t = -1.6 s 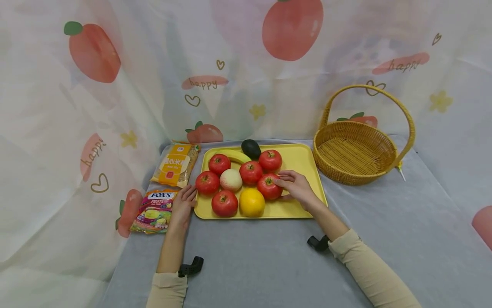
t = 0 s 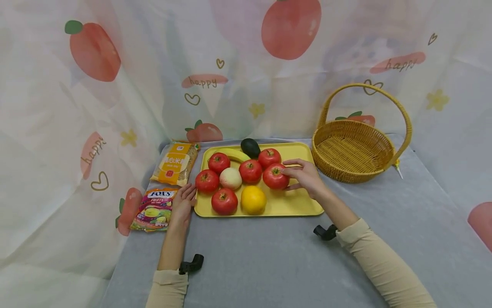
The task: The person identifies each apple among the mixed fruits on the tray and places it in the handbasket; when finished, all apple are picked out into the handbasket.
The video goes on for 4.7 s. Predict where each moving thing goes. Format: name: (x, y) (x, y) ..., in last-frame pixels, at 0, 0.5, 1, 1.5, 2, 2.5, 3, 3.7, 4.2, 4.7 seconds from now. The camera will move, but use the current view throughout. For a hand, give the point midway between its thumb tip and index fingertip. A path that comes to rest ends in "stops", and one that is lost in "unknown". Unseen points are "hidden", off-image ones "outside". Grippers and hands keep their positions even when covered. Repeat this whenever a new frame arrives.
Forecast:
red apple: (276, 176) (279, 171) (283, 164) (286, 159) (293, 154) (302, 146) (313, 140) (324, 133) (326, 132) (329, 134)
right hand: (290, 166) (294, 160) (297, 154) (300, 150) (307, 145) (317, 137) (327, 130) (337, 124) (343, 121) (354, 123)

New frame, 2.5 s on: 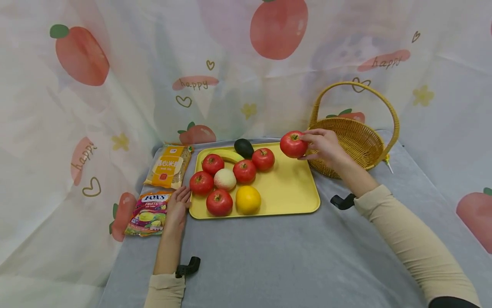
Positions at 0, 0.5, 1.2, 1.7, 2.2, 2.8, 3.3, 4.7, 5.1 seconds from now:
red apple: (294, 145) (304, 138) (314, 131) (317, 130) (320, 132) (322, 139) stops
right hand: (308, 135) (319, 128) (328, 121) (333, 119) (344, 120) (337, 129) (337, 134) (326, 121) (312, 128)

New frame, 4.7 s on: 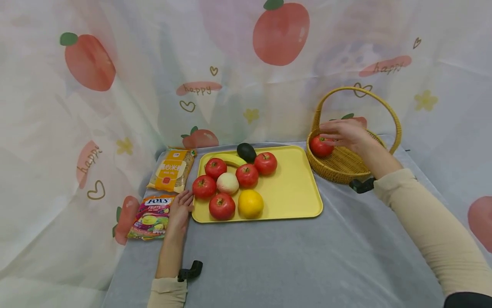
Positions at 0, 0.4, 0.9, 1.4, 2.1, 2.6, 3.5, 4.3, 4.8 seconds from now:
red apple: (266, 163) (266, 163) (266, 163) (266, 163) (266, 163) (266, 163) (266, 164) (275, 151) (286, 148)
right hand: (328, 126) (314, 132) (297, 141) (289, 146) (284, 153) (279, 156) (279, 157) (288, 145) (299, 140)

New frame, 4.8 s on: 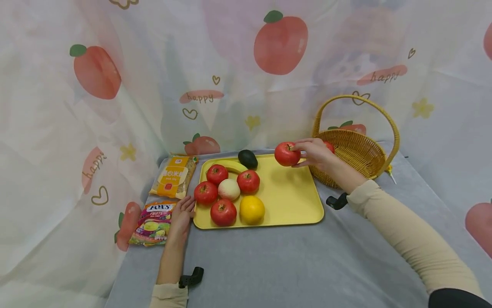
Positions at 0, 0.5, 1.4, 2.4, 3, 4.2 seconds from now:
red apple: (287, 154) (297, 152) (320, 151) (327, 159) (325, 158) (322, 156)
right hand: (300, 147) (310, 145) (331, 144) (339, 150) stops

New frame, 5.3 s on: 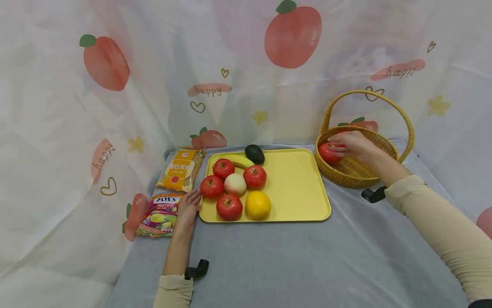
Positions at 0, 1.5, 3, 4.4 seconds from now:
right hand: (336, 139) (279, 161) (266, 170) (273, 165)

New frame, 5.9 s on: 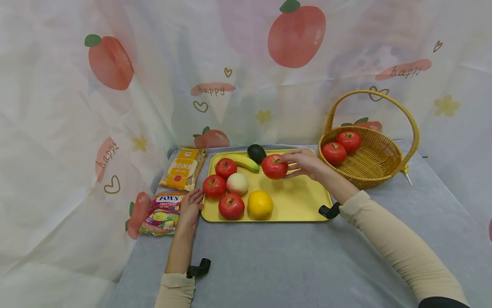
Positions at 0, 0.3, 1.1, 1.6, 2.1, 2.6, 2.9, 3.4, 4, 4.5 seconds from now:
red apple: (274, 167) (279, 167) (292, 164) (297, 161) (304, 158) (313, 154) (320, 153) (333, 151) (349, 156) (346, 162)
right hand: (288, 159) (293, 159) (306, 157) (311, 154) (319, 151) (329, 146) (337, 144) (348, 144) (362, 146) (357, 154)

